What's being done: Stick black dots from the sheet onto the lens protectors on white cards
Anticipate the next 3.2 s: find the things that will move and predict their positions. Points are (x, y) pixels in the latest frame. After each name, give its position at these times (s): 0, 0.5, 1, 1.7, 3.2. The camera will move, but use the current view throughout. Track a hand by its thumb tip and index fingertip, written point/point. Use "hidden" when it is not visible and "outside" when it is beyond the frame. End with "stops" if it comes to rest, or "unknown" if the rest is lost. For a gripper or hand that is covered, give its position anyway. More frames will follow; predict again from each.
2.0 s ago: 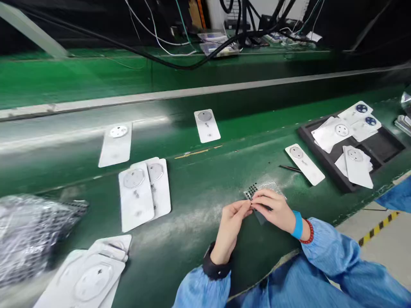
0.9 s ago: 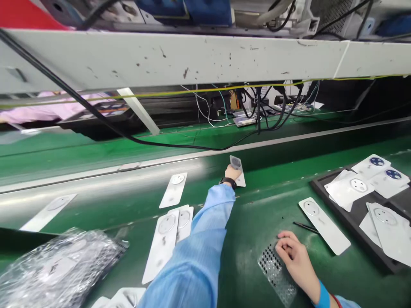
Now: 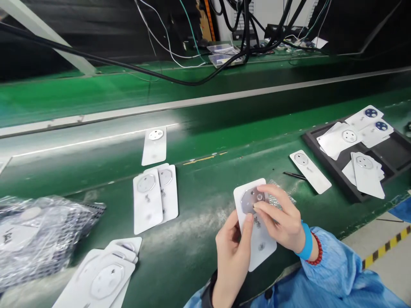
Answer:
partly used sheet of black dots: (273, 200) (273, 200) (268, 203) (262, 217) hidden
white card with lens protector: (255, 222) (234, 231) (220, 228) (253, 224) (245, 241)
left hand: (255, 215)/(256, 213) (234, 212)/(229, 208) (221, 210)/(210, 204) (256, 210)/(257, 210) (241, 223)/(241, 214)
right hand: (264, 209)/(252, 209) (275, 208)/(261, 202) (267, 202)/(261, 197) (265, 208)/(258, 210) (247, 217)/(240, 223)

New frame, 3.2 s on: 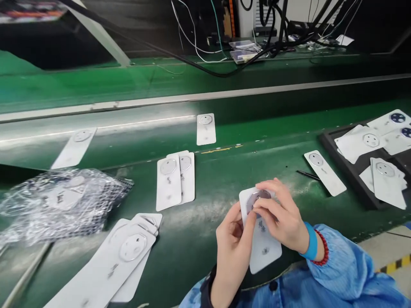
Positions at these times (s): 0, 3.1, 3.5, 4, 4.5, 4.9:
clear plastic bag of dot sheets: (64, 204) outside (73, 234) (48, 184) (27, 210) (28, 212)
full sheet of black dots: hidden hidden (175, 235) (216, 267) (222, 236) (225, 234)
left hand: (257, 211)/(256, 203) outside (54, 240)/(78, 227) (0, 200)/(9, 208) (41, 204)/(18, 200) (156, 210)/(176, 195)
right hand: (264, 206)/(256, 211) (219, 225)/(213, 211) (153, 204)/(171, 178) (182, 273)/(187, 235) (232, 252)/(228, 244) (233, 192)/(240, 203)

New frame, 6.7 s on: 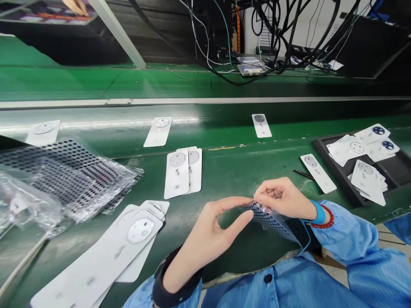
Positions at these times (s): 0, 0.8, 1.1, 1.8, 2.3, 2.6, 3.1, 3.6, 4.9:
white card with lens protector: (261, 126) (261, 126) (261, 126) (261, 126) (261, 126) (261, 126) (261, 126) (261, 126) (286, 123)
full sheet of black dots: (273, 219) (261, 285) (255, 255) (235, 245) (269, 218) (282, 221) (293, 219) (317, 219) (396, 163)
left hand: (252, 211)/(254, 208) (264, 231)/(249, 258) (260, 246)/(261, 255) (216, 208)/(216, 213) (249, 205)/(254, 216) (266, 202)/(271, 213) (288, 202)/(296, 210) (326, 194)/(331, 203) (298, 121)/(291, 110)
right hand: (254, 199)/(260, 206) (270, 241)/(264, 246) (263, 242)/(263, 249) (303, 220)/(296, 228) (294, 181)/(290, 184) (293, 202)/(288, 207) (310, 217)/(308, 220) (343, 199)/(333, 204) outside

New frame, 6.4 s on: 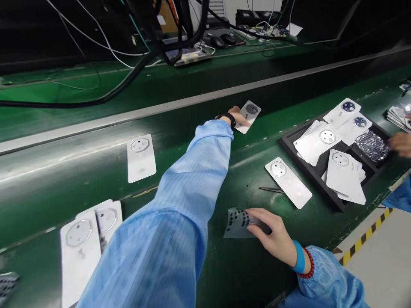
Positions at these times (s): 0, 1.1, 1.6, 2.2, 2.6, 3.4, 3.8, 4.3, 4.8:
partly used sheet of black dots: (243, 223) (213, 273) (212, 280) (221, 276) (189, 240) (189, 240) (189, 240) (216, 253) (211, 266)
white card with lens protector: (247, 116) (200, 264) (200, 264) (147, 287) (186, 307) outside outside (177, 294) (200, 287)
left hand: (249, 118)/(246, 113) (206, 274)/(212, 264) (202, 273)/(212, 287) (148, 294)/(127, 270) (191, 307)/(183, 267) (183, 297)/(184, 277) (142, 297)/(136, 285) (176, 273)/(188, 265) (203, 267)/(211, 260)
right hand: (250, 227)/(244, 213) (207, 276)/(198, 278) (202, 278)/(203, 276) (216, 254)/(217, 262) (203, 268)/(204, 273) (199, 306)/(173, 306) (215, 266)/(198, 251) (237, 255)/(220, 251) (208, 269)/(202, 270)

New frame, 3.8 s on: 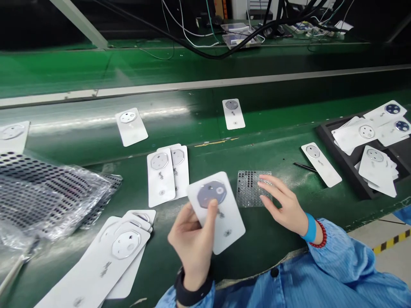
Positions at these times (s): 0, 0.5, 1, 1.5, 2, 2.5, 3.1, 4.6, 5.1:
partly used sheet of black dots: (254, 188) (259, 196) (255, 203) (255, 204) (255, 204) (268, 200) stops
white card with lens protector: (217, 211) (234, 211) (249, 212) (249, 212) (249, 212) (222, 218) (258, 226) (335, 176) (383, 173)
white card with lens protector: (233, 114) (233, 114) (233, 114) (233, 114) (233, 114) (233, 114) (233, 114) (233, 114) (277, 103)
left hand: (217, 202)/(207, 198) (231, 200)/(236, 201) (249, 202)/(252, 202) (249, 203)/(251, 204) (249, 203)/(251, 203) (219, 210)/(205, 195) (254, 215)/(257, 207) (281, 180)/(271, 164) (280, 109)/(273, 104)
right hand: (262, 201)/(254, 185) (273, 203)/(262, 196) (257, 202)/(251, 202) (253, 204)/(250, 207) (253, 208)/(248, 210) (265, 189)/(264, 193) (262, 205)/(250, 208) (346, 160)/(336, 157) (382, 160)/(397, 156)

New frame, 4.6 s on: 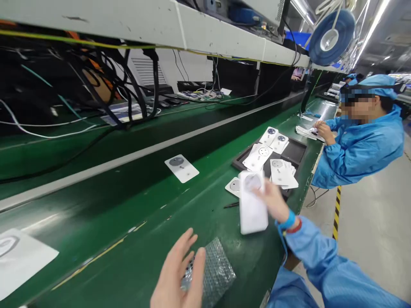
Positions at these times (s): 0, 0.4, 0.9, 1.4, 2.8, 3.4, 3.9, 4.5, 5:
partly used sheet of black dots: (211, 272) (211, 272) (211, 272) (207, 272) (175, 303) (183, 299) (212, 274) (212, 250) (212, 250)
white card with lens protector: (253, 202) (286, 174) stops
white card with lens protector: (182, 168) (188, 164) hidden hidden (186, 295) (186, 295) (179, 289) outside outside
left hand: (199, 250)/(190, 233) (191, 165)/(182, 163) unknown
right hand: (250, 187)/(249, 185) (279, 167)/(286, 158) (216, 256)/(206, 241) (211, 266)/(199, 261) (186, 295)/(181, 305) (196, 281)/(196, 292) (227, 260)/(228, 268) (215, 257)/(215, 265) (192, 287)/(184, 305)

